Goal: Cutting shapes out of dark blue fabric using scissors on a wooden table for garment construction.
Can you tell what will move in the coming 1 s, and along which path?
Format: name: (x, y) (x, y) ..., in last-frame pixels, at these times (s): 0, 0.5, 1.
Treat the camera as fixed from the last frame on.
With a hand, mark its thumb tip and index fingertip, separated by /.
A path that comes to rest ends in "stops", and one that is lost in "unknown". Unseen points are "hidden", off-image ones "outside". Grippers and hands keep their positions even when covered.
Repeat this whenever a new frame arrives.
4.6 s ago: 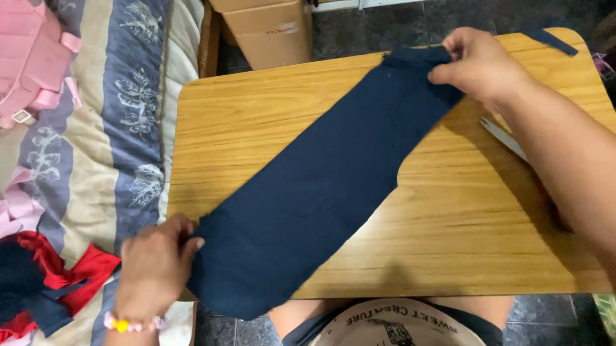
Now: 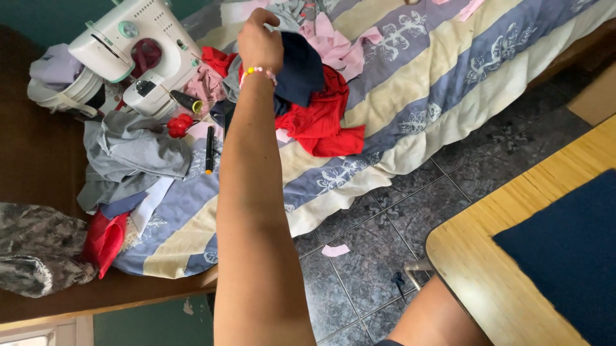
small dark navy fabric scrap: (299, 67) (275, 56) (311, 46)
left hand: (263, 32)/(264, 17) (226, 30)/(230, 21) (297, 27)/(303, 3)

